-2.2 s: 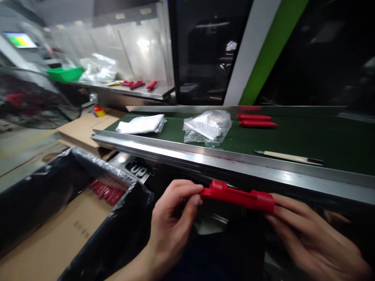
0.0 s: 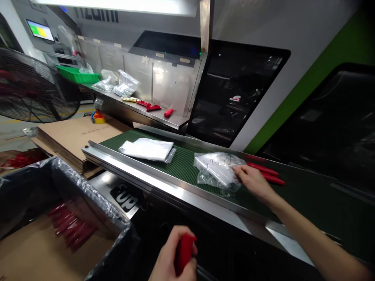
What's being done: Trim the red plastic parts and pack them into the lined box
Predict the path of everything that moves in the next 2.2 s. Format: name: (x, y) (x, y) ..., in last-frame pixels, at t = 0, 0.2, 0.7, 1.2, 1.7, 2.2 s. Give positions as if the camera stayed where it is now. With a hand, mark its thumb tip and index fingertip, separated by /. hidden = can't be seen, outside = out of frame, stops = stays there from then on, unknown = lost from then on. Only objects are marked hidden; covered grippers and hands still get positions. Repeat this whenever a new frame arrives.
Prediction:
red plastic handle part: hidden (208, 201) (216, 185) (222, 175) outside outside
small clear plastic bag: hidden hidden hidden (245, 169) (234, 241) outside
right hand: (232, 167)/(234, 175) (230, 172)/(233, 180) (229, 177)/(232, 179) (255, 170)/(257, 170) (251, 250)/(248, 250) outside

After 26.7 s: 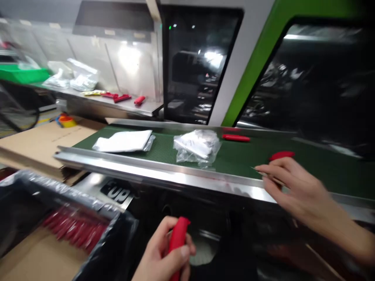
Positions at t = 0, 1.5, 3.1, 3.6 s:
red plastic handle part: (178, 246) outside (196, 247) (199, 269)
slim trimming knife: (272, 178) (216, 242) hidden (219, 234)
left hand: (193, 240)/(188, 236) (201, 249)/(209, 252) (202, 218)/(202, 216) (224, 265)/(208, 250)
right hand: (261, 180)/(252, 173) (237, 258)/(218, 243) unknown

